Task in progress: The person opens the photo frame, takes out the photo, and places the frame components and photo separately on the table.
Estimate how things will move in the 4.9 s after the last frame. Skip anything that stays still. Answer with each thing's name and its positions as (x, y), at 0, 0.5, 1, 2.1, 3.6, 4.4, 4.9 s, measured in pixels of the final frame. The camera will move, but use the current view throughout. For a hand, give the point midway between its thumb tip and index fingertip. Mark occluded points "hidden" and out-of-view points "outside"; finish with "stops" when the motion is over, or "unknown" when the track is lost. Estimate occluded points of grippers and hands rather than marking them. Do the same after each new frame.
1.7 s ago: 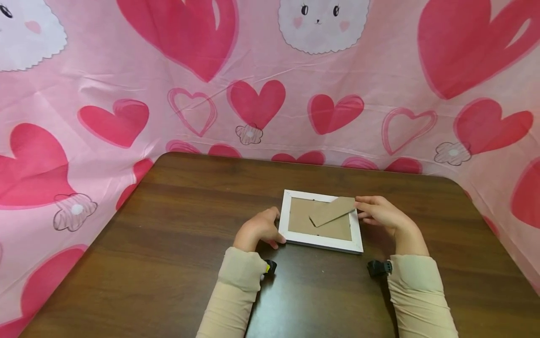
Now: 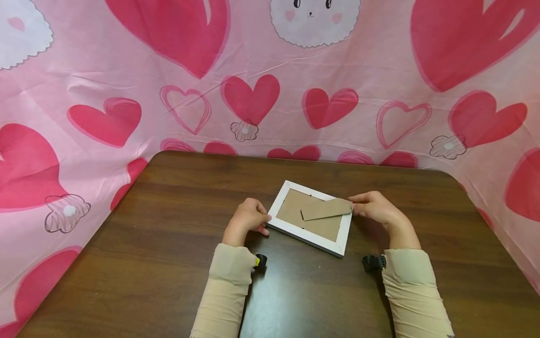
white photo frame: (310, 217) (309, 217) (307, 220) (302, 223) (302, 225) (300, 222) (295, 222)
brown cardboard backing with stand: (310, 215) (309, 216) (307, 218) (302, 220) (300, 222) (299, 221) (295, 220)
left hand: (269, 220) (266, 214) (265, 209) (265, 202) (270, 233) (269, 230) (266, 223)
right hand: (351, 204) (349, 212) (346, 220) (335, 232) (333, 203) (320, 208) (321, 210)

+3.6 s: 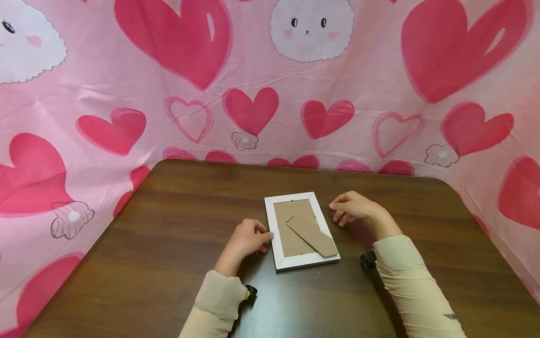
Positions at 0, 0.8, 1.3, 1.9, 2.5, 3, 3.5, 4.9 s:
white photo frame: (301, 230) (299, 228) (294, 227) (290, 227) stops
left hand: (270, 238) (269, 235) (266, 228) (262, 225) (269, 196) (271, 204) (270, 205) (266, 205)
right hand: (331, 209) (319, 214) (320, 216) (318, 216) (302, 208) (290, 221) (287, 227) (289, 222)

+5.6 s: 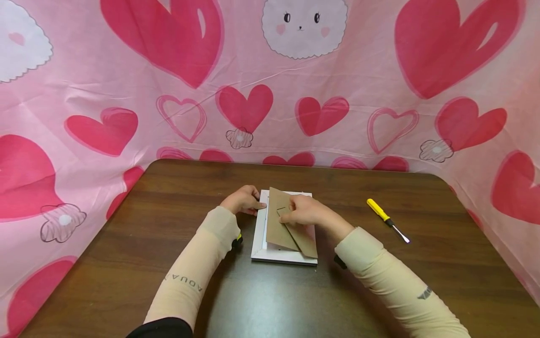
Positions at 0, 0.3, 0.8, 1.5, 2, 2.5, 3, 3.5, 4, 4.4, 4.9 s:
brown cardboard backing with stand: (289, 222) (288, 219) (292, 214) (305, 212) (314, 212) (327, 217) (339, 219) (351, 221) (357, 223) (363, 226) (368, 228)
yellow-handled screwdriver: (387, 220) (387, 220) (387, 220) (387, 220) (387, 220) (387, 220) hidden hidden hidden (381, 207) (384, 207)
right hand: (286, 220) (285, 217) (290, 210) (305, 209) (315, 207) (327, 213) (340, 213) (352, 215) (357, 219) (362, 222) (367, 226)

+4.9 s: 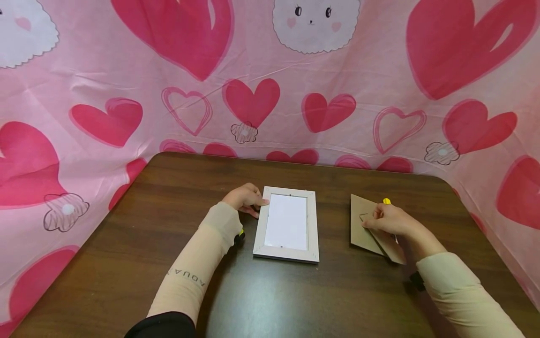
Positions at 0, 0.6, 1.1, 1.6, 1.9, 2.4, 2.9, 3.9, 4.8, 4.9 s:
brown cardboard backing with stand: (374, 227) (381, 232) (390, 235) (397, 239) (393, 234) stops
yellow-handled screwdriver: (390, 207) (399, 209) (405, 210) (407, 213) (408, 216) (409, 222) stops
right hand: (370, 226) (378, 229) (387, 233) (394, 236) (388, 223) (336, 196) (288, 189) (276, 209) stops

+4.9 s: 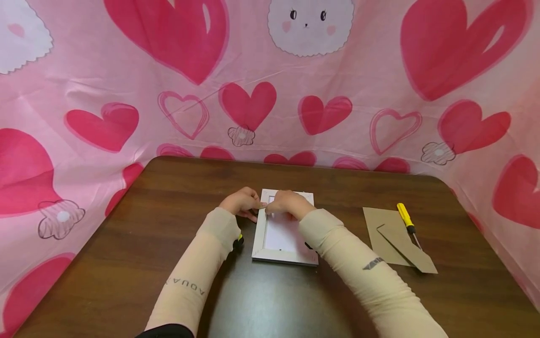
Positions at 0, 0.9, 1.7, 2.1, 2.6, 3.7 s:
photo print of flowers: (285, 225) (286, 226) (291, 227) (294, 223) (299, 214) (320, 202)
right hand: (273, 211) (270, 208) (279, 212) (284, 207) (294, 198) (324, 185)

